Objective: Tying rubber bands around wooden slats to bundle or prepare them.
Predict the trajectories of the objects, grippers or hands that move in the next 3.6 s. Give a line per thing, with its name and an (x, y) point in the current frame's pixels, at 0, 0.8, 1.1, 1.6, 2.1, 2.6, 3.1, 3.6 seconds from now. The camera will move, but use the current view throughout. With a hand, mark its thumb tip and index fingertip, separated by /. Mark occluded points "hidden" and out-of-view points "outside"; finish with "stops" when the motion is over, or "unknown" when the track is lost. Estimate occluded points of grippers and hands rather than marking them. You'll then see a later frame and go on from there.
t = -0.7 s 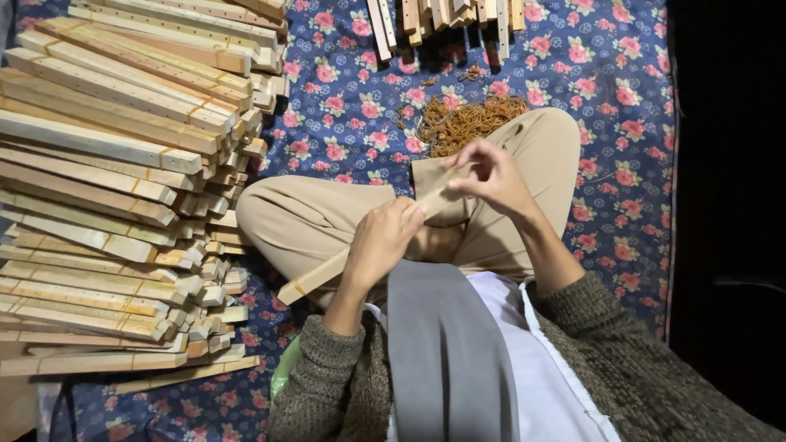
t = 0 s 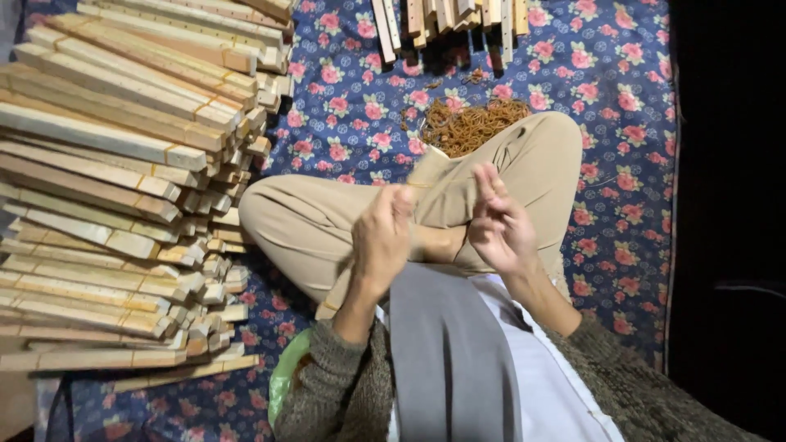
rubber-banded bundle of wooden slats: (381, 233) (341, 178) (373, 141) (407, 142) (413, 146) (404, 154) (339, 134) (19, 208)
left hand: (407, 192)/(409, 197) (429, 211)/(421, 174) (428, 190)/(410, 173) (440, 201)/(427, 184) (445, 207)/(435, 189) (441, 211)/(430, 195) (399, 198)/(367, 176) (130, 222)/(95, 226)
right hand: (492, 205)/(492, 164) (436, 252)/(424, 232) (433, 239)/(426, 218) (428, 249)/(423, 242) (426, 251)/(421, 245) (427, 246)/(429, 254) (388, 232)/(386, 214) (144, 252)/(115, 229)

